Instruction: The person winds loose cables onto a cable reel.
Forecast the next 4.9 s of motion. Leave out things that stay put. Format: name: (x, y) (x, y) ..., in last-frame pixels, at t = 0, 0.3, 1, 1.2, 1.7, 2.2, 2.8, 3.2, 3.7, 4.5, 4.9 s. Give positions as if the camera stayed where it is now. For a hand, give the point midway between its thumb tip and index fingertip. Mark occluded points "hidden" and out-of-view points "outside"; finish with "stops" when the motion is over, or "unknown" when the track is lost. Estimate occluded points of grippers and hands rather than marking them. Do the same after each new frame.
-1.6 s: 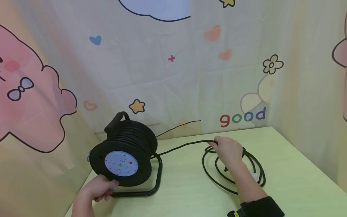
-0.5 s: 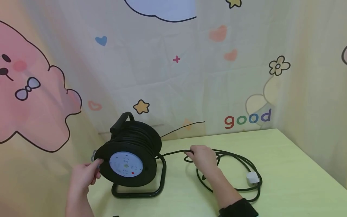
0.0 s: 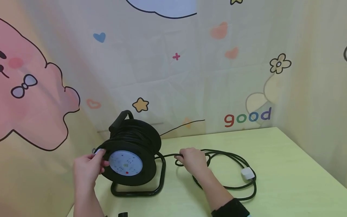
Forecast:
black cable with white plug: (218, 166) (218, 166) (220, 167) (220, 167) (222, 171) (219, 168) (217, 165) (221, 168) (226, 168) (238, 168) (238, 169)
right hand: (183, 156) (188, 159) (198, 153) (199, 149) (209, 165) (209, 145) (214, 143) (220, 141) (227, 139) (232, 140) (229, 143)

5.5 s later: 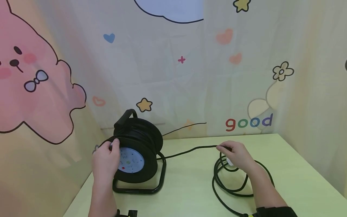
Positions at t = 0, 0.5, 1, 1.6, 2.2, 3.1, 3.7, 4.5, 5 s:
black cable with white plug: (235, 172) (230, 174) (229, 178) (226, 179) (224, 178) (224, 178) (229, 175) (240, 168) (242, 165)
left hand: (122, 143) (136, 144) (145, 146) (155, 158) (159, 167) stops
right hand: (216, 146) (209, 145) (203, 147) (189, 149) (177, 155) (199, 154) (213, 143) (229, 139) (233, 144)

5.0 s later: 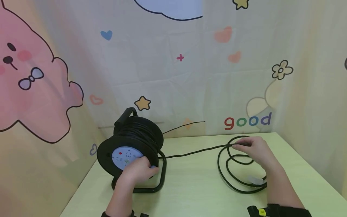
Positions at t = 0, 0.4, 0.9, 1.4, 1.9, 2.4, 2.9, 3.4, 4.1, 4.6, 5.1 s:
black cable with white plug: (241, 164) (241, 166) (240, 166) (240, 167) (236, 168) (232, 168) (227, 168) (223, 169) (222, 171) (227, 170) (231, 167)
left hand: (157, 168) (157, 168) (156, 169) (155, 176) (150, 180) (142, 182) (131, 180) (119, 174) (115, 168) stops
right hand: (232, 143) (233, 144) (228, 145) (222, 147) (212, 145) (201, 145) (190, 147) (178, 149) (171, 154) (180, 155) (198, 150)

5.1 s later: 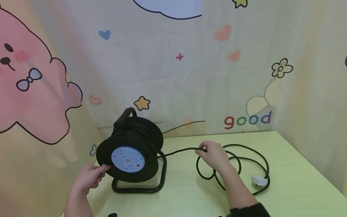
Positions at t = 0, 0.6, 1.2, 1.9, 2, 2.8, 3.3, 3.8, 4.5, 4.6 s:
black cable with white plug: (231, 166) (236, 165) (225, 164) (213, 167) (215, 167) (242, 168) (243, 168) (243, 169) (241, 171) (241, 171)
left hand: (114, 168) (114, 168) (115, 168) (114, 168) (114, 168) (114, 167) (112, 164) (110, 153) (116, 145) (117, 145)
right hand: (198, 150) (209, 147) (225, 148) (235, 133) (233, 133) (232, 145) (227, 146) (219, 144) (204, 143) (202, 143)

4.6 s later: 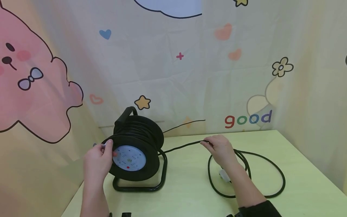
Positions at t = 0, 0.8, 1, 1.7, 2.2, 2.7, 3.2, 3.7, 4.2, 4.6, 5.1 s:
black cable with white plug: (241, 170) (235, 171) (235, 171) (230, 172) (230, 172) (233, 170) (231, 166) (235, 165) (235, 164) (236, 165) (233, 167)
left hand: (118, 144) (143, 147) (151, 149) (161, 155) (161, 156) (161, 156) (161, 156) (161, 156) (162, 159) (164, 164) (162, 172)
right hand: (203, 142) (187, 146) (184, 148) (178, 151) (193, 153) (217, 147) (232, 141) (231, 141) (228, 140) (223, 142) (210, 144)

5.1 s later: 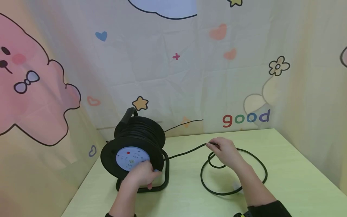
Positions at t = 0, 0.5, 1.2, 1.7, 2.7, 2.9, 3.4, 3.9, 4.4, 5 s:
black cable with white plug: (230, 166) (222, 169) (207, 174) (204, 177) (206, 171) (209, 169) (221, 168) (233, 158) (233, 160) (224, 163)
left hand: (160, 173) (152, 179) (140, 181) (134, 181) (133, 181) (132, 180) (132, 180) (130, 180) (130, 180) (122, 175)
right hand: (208, 144) (196, 145) (183, 149) (178, 152) (206, 146) (214, 146) (224, 132) (223, 140) (224, 142) (215, 142)

